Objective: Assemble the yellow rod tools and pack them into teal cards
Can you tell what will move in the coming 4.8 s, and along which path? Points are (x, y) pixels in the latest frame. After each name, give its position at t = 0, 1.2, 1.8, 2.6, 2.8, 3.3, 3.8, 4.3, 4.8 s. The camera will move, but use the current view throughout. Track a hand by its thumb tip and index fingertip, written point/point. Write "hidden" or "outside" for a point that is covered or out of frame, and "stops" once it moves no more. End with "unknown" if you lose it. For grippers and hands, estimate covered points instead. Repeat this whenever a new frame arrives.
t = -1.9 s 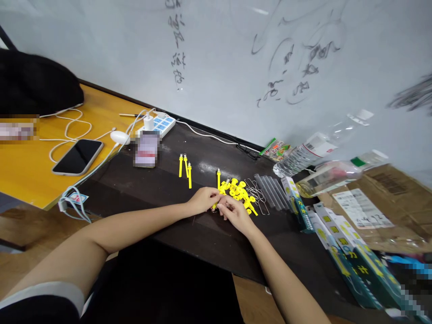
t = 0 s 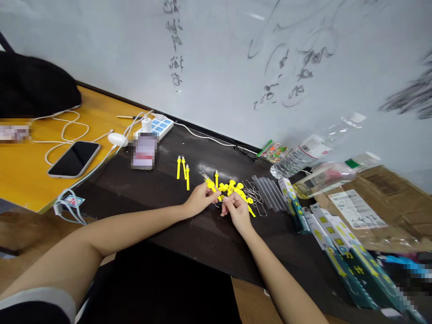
yellow rod tool with round collar: (213, 188) (213, 204) (214, 203) (210, 193) (210, 192) (210, 192) (212, 193) (212, 201) (212, 199)
left hand: (221, 192)/(217, 194) (220, 204)/(217, 206) (222, 203)/(217, 204) (221, 192)/(215, 194) (221, 191)/(215, 193) (219, 190)/(214, 192) (220, 194)/(216, 196) (219, 203)/(216, 203) (221, 201)/(217, 201)

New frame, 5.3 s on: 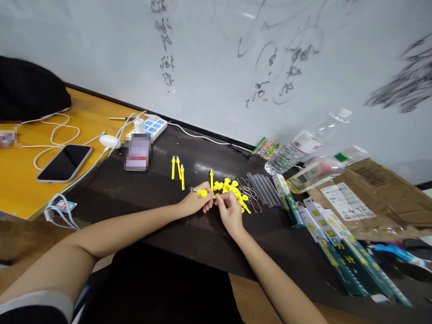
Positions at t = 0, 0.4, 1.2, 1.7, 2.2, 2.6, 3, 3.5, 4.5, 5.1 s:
yellow rod tool with round collar: (206, 193) (207, 198) (205, 196) (206, 206) (206, 192) (205, 185) (207, 187) (208, 191) stops
small metal wire loop: hidden hidden hidden hidden hidden (212, 202) (208, 207) (209, 208) (207, 209) (204, 209)
left hand: (215, 195)/(211, 197) (216, 198)/(211, 199) (214, 196)/(210, 198) (214, 204)/(211, 204) (216, 190)/(211, 194) (214, 184)/(210, 190) (213, 184)/(209, 196) (214, 188)/(209, 200) (215, 191)/(210, 199) (213, 188)/(209, 200)
right hand: (218, 197)/(220, 203) (217, 194)/(220, 200) (218, 193)/(222, 199) (216, 194)/(220, 199) (219, 192)/(222, 198) (216, 194)/(217, 198) (211, 200)/(215, 204) (210, 202)/(213, 205) (209, 204)/(211, 205) (208, 205)/(211, 207)

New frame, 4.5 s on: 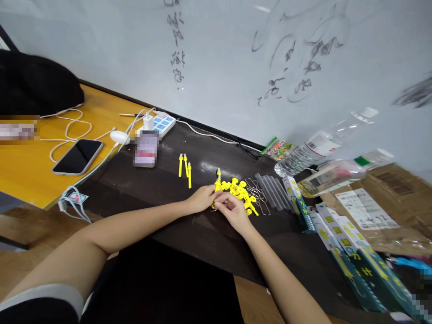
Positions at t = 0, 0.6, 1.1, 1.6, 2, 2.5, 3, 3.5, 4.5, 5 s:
left hand: (222, 191)/(216, 199) (220, 187)/(215, 199) (222, 189)/(218, 200) (221, 184)/(219, 196) (222, 189)/(216, 198) (220, 188)/(215, 198) (221, 187)/(214, 198) (222, 184)/(214, 198) (221, 185)/(215, 200) (218, 181)/(215, 196)

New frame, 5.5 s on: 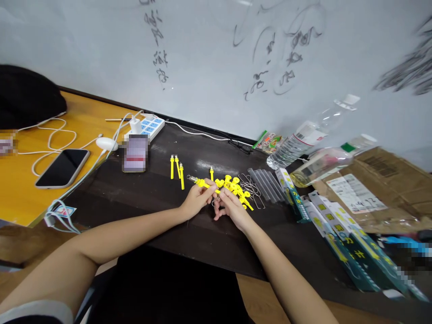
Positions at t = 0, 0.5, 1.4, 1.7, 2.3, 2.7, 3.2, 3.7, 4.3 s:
yellow rod tool with round collar: (206, 185) (209, 203) (214, 196) (213, 198) (213, 201) (214, 202) (213, 199) (206, 207) (210, 191)
left hand: (218, 187)/(216, 191) (219, 194)/(225, 196) (218, 197)/(219, 204) (219, 201)/(218, 207) (218, 202)/(218, 208) (217, 204)/(219, 209) (216, 201)/(219, 196) (219, 198)/(225, 196) (214, 177)/(227, 189)

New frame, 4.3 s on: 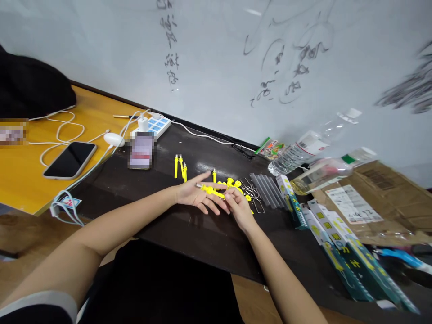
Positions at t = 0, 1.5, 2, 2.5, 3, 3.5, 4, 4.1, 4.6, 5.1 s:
yellow rod tool with round collar: (213, 192) (209, 182) (211, 189) (203, 189) (197, 201) (195, 202) hidden hidden hidden hidden
left hand: (218, 178)/(229, 191) (210, 168)/(214, 167) (214, 175)/(218, 173) (212, 173)/(215, 177) (217, 184)/(217, 191) (214, 183)/(216, 188) (217, 190)/(219, 193) (218, 190)/(219, 195) (221, 194)/(222, 196) (217, 192)/(215, 192)
right hand: (225, 194)/(225, 197) (216, 200)/(209, 201) (212, 202)/(206, 205) (229, 194)/(225, 197) (255, 185)/(250, 185) (254, 193)/(249, 191) (248, 195)/(246, 195) (244, 194)/(245, 196) stops

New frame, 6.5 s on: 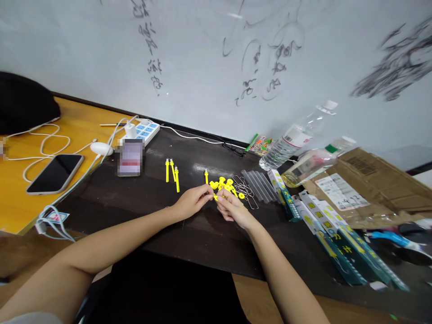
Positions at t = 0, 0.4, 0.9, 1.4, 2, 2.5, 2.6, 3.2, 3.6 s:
yellow rod tool with round collar: (215, 197) (215, 198) (212, 202) (214, 197) (212, 197) (191, 211) (190, 212) hidden hidden
right hand: (218, 197)/(219, 201) (217, 198)/(219, 201) (212, 202)/(212, 207) (217, 196)/(217, 202) (214, 198)/(215, 203) (214, 200)/(214, 205) (213, 200)/(215, 205) (220, 191)/(217, 199) (214, 197)/(215, 201)

